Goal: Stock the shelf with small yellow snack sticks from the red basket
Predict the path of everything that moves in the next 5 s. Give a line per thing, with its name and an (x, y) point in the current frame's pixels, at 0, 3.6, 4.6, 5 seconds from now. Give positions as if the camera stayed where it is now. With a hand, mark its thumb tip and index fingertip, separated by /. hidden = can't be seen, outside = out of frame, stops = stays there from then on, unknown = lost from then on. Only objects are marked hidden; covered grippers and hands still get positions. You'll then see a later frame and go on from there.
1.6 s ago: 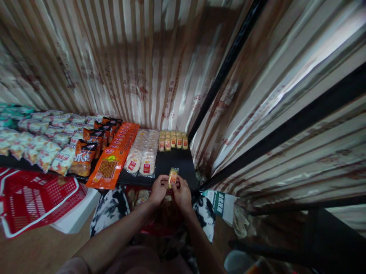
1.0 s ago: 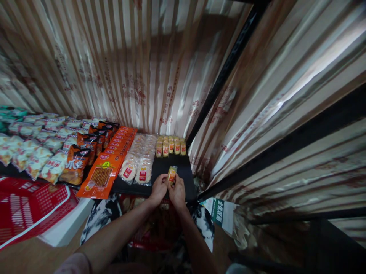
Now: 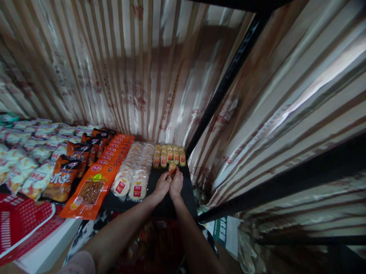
small yellow snack stick packet: (172, 168) (168, 162) stops
round white rice cracker packet: hidden hidden (140, 241) (142, 233)
left hand: (170, 178)/(172, 173) (129, 245)/(132, 241) (135, 233)/(138, 231) unknown
right hand: (172, 176)/(176, 167) (141, 247)/(139, 247) (147, 240)/(150, 228) (142, 244)/(142, 239)

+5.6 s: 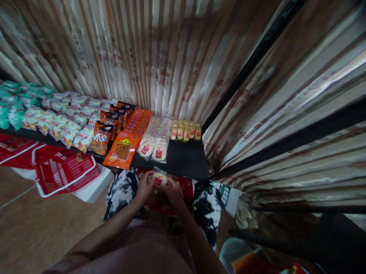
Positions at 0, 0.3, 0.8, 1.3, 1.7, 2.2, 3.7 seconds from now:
round white rice cracker packet: (160, 180) (158, 171) (158, 160) (160, 157) (160, 156) (161, 154) (161, 152)
left hand: (154, 177)/(155, 173) (152, 174)/(149, 165) (154, 173)/(158, 165) (155, 173)/(160, 165) (150, 164)/(154, 158) (151, 151)/(148, 143) (150, 152)/(147, 144)
right hand: (162, 184)/(161, 181) (160, 174)/(160, 172) (162, 164)/(161, 163) (164, 162)/(167, 152) (159, 164)/(159, 156) (159, 160)/(159, 154) (161, 168)/(157, 162)

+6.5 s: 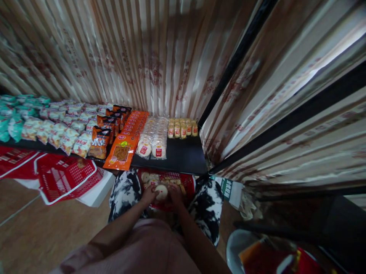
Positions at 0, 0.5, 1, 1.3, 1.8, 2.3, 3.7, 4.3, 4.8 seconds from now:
round white rice cracker packet: (161, 193) (160, 193) (158, 187) (159, 185) (163, 185) (165, 187) (153, 175) (143, 156) (143, 153)
left hand: (158, 192)/(158, 188) (157, 189)/(157, 186) (156, 185)/(157, 186) (152, 182)/(157, 185) (157, 185)/(159, 185) (163, 189)/(166, 191) (149, 176)/(146, 169) (146, 168)/(143, 159) (144, 163)/(144, 156)

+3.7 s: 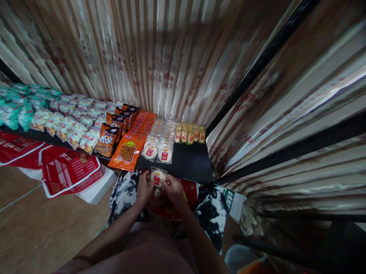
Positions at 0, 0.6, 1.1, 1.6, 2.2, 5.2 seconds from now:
round white rice cracker packet: (157, 179) (149, 158) (149, 155) stops
left hand: (153, 180)/(150, 172) (151, 171)/(149, 161) (149, 166)/(149, 158) (152, 160)/(150, 157) (153, 160)/(150, 156) (161, 199)/(162, 195)
right hand: (163, 179)/(163, 179) (154, 160)/(153, 161) (159, 160)/(157, 153) (165, 160)/(166, 151) (165, 160)/(166, 152) unknown

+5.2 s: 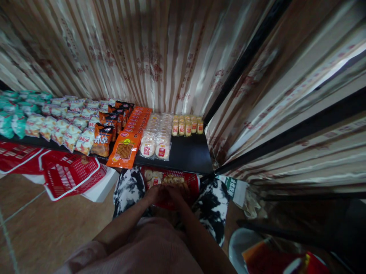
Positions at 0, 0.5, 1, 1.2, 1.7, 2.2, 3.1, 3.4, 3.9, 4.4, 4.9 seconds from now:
round white rice cracker packet: hidden (162, 185) (161, 182) (162, 182) (163, 183) (167, 185) (165, 180) (160, 174) (149, 160) (145, 154) (147, 152)
left hand: (163, 193)/(164, 188) (159, 188)/(161, 183) (157, 182)/(159, 181) (158, 185)/(159, 182) (161, 189)/(162, 182) (165, 187)/(166, 187) (164, 183)/(164, 182) (155, 178)/(153, 169) (154, 169)/(144, 156) (149, 161)/(143, 152) (150, 159)/(144, 151)

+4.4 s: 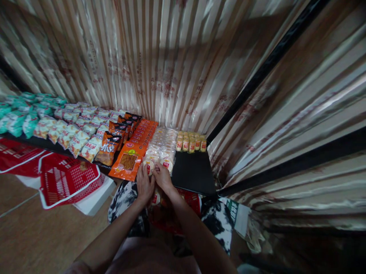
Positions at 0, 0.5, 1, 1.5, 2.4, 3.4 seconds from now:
right hand: (153, 170)/(150, 163) (166, 167)/(167, 157) stops

